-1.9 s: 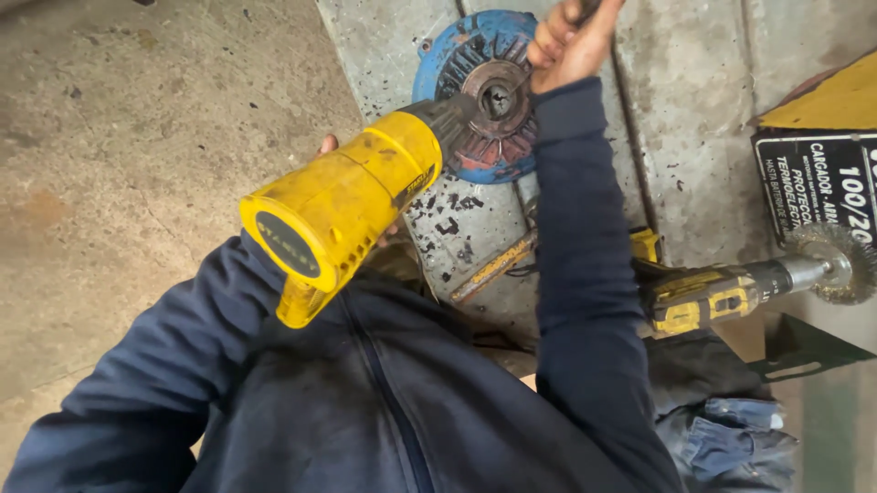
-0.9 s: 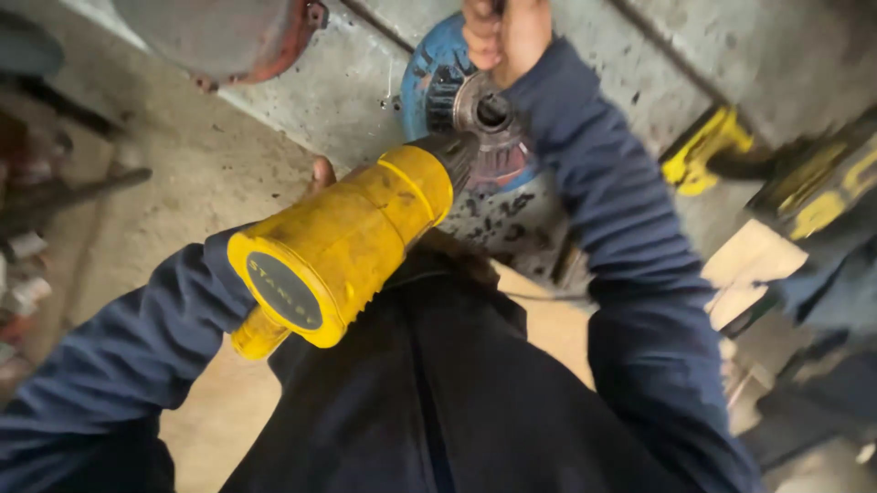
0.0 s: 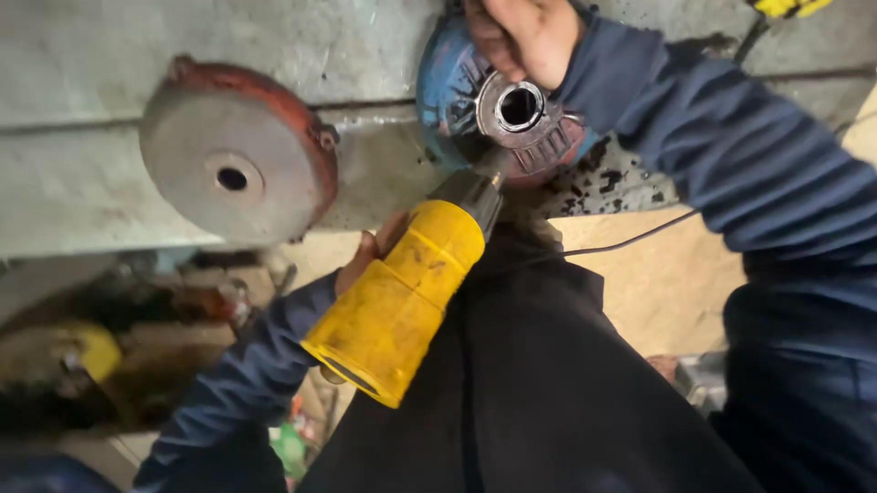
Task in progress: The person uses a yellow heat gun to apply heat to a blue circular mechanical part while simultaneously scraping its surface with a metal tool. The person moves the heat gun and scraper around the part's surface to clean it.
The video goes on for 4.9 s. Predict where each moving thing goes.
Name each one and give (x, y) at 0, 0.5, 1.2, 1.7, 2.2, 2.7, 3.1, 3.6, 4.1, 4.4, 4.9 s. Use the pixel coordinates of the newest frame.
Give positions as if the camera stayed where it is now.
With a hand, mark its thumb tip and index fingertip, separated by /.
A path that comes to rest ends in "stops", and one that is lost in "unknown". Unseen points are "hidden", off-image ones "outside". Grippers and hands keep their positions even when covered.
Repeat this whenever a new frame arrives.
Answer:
yellow heat gun: (411, 285) hidden hidden hidden hidden hidden hidden hidden hidden hidden (443, 294)
knife with dark handle: (510, 47) (526, 27) (486, 93) (536, 51) (510, 36) (516, 22) (522, 22) (509, 23) (500, 34) (486, 46) (488, 53)
right hand: outside/(495, 30) (483, 23)/(506, 61) (463, 104)/(461, 116) (481, 2)/(505, 31) (454, 0)/(469, 23) outside outside outside/(477, 6) outside/(462, 26) (420, 12)/(438, 37) (431, 31)/(446, 54)

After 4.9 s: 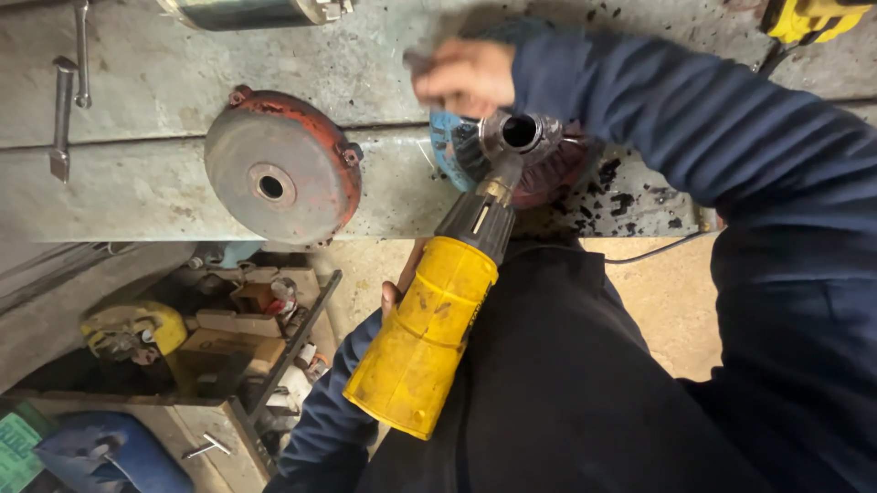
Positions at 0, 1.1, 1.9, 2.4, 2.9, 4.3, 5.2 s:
yellow heat gun: (441, 310) (395, 233) (361, 165) (362, 157) (356, 158) (365, 161) (366, 158)
knife with dark handle: (471, 96) (539, 248) (487, 194) (485, 185) (489, 184) (488, 176) (499, 179)
left hand: (380, 281)/(433, 246) (350, 175)/(428, 222) (352, 114)/(404, 195) (348, 105)/(401, 188) (346, 111)/(400, 181) (352, 112)/(403, 190) (349, 107)/(406, 188)
right hand: (419, 80)/(435, 97) (524, 283)/(558, 241) (464, 227)/(489, 194) (458, 220)/(492, 183) (466, 221)/(498, 183) (475, 206)/(500, 170) (479, 215)/(510, 183)

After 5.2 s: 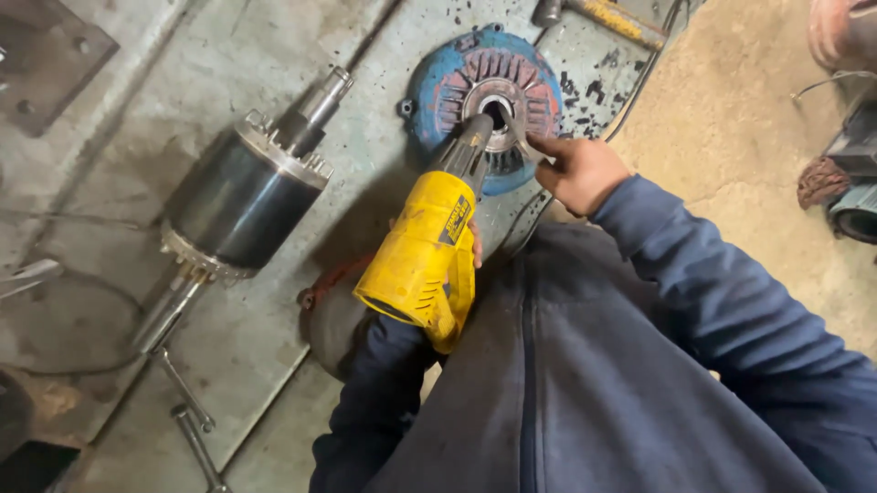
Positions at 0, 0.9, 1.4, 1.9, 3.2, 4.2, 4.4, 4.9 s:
yellow heat gun: (429, 236) (425, 275) (531, 295) (594, 307) (520, 313) (476, 293) (484, 298) (494, 307)
knife with dark handle: (526, 142) (568, 117) (575, 78) (577, 90) (608, 194) (577, 254) (574, 248) (565, 251)
left hand: (388, 216)/(471, 225) (426, 255)/(476, 253) (517, 282)/(545, 260) (563, 327)/(587, 264) (496, 304)/(503, 262) (466, 281)/(507, 270) (460, 274)/(505, 270) (460, 276)/(499, 275)
right hand: (541, 174)/(533, 139) (592, 137)/(573, 114) (607, 82)/(576, 71) (604, 96)/(576, 89) (623, 205)/(619, 182) (602, 295)/(592, 259) (593, 285)/(587, 253) (577, 278)/(570, 241)

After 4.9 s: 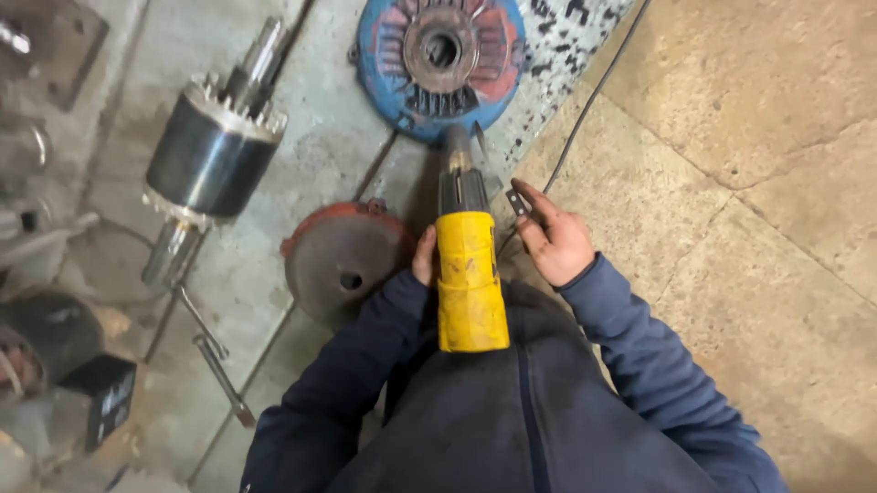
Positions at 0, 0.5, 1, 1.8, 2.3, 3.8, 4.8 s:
yellow heat gun: (467, 257) (467, 270) (460, 279) (432, 258) (432, 263) (419, 250) (415, 247)
knife with dark handle: (511, 192) (515, 172) (483, 161) (486, 141) (480, 148) (478, 136) (481, 136)
left hand: (427, 224)/(477, 226) (426, 219)/(498, 239) (419, 217)/(491, 246) (402, 209)/(471, 219) (402, 211)/(471, 231) (395, 201)/(457, 230) (427, 215)/(453, 228)
right hand: (524, 221)/(518, 181) (530, 205)/(527, 178) (494, 198)/(497, 169) (496, 181)/(496, 151) (495, 186)/(496, 160) (490, 172)/(492, 147) (497, 168)/(502, 150)

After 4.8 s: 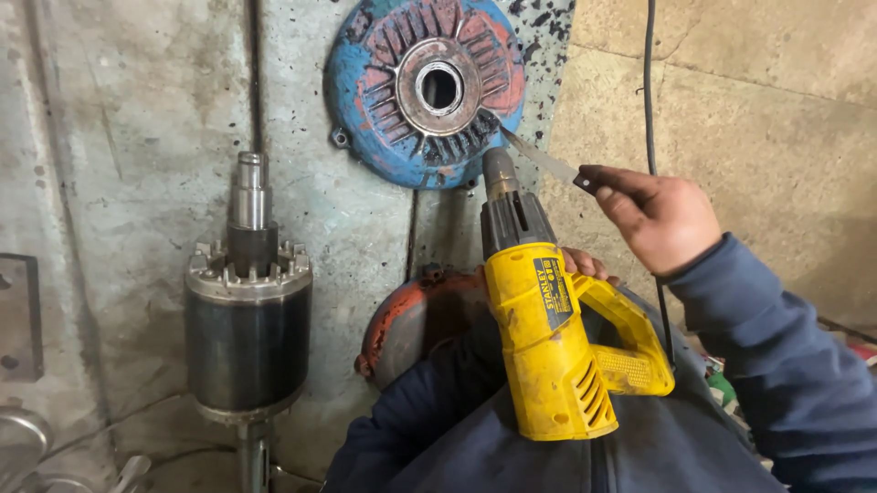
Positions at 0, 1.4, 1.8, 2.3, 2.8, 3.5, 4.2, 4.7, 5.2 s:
yellow heat gun: (537, 310) (544, 308) (535, 302) (537, 300) (531, 306) (529, 307) (529, 303) (538, 310) (554, 321)
knife with dark handle: (559, 168) (537, 168) (547, 159) (548, 164) (558, 161) (569, 136) (599, 54) (554, 163) (554, 166)
left hand: (526, 269)/(567, 271) (479, 270)/(573, 263) (482, 264)/(565, 262) (476, 259)/(569, 257) (509, 267)/(564, 268) (519, 271)/(562, 273) (493, 266)/(559, 263) (531, 278)/(571, 271) (494, 268)/(591, 279)
right hand: (604, 195)/(589, 172) (564, 198)/(555, 180) (587, 190)/(573, 162) (583, 196)/(569, 162) (590, 191)/(578, 160) (607, 170)/(597, 139) (626, 71)/(618, 51) (592, 193)/(575, 166) (590, 198)/(574, 168)

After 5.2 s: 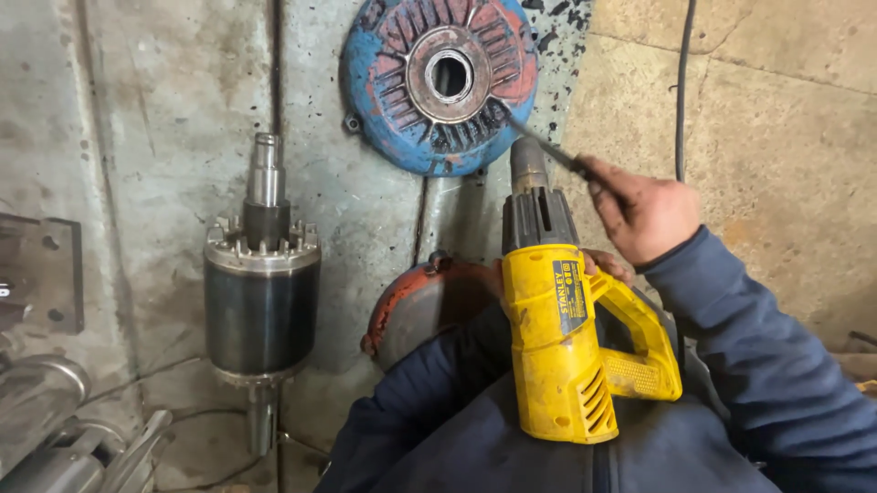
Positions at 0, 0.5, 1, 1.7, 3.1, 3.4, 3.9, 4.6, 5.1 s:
knife with dark handle: (562, 157) (568, 148) (560, 156) (560, 163) (569, 149) (561, 162) (558, 153) (519, 136) (576, 135)
left hand: (496, 257)/(592, 274) (518, 262)/(593, 281) (501, 260)/(594, 281) (500, 251)/(594, 274) (499, 248)/(602, 263) (500, 252)/(598, 270) (496, 252)/(596, 272) (496, 264)/(594, 276) (545, 273)/(591, 276)
right hand: (597, 191)/(582, 160) (602, 185)/(588, 151) (595, 195)/(582, 160) (592, 197)/(582, 162) (607, 186)/(604, 161) (591, 194)/(584, 158) (586, 179)/(582, 147) (570, 187)/(557, 163) (603, 160)/(576, 150)

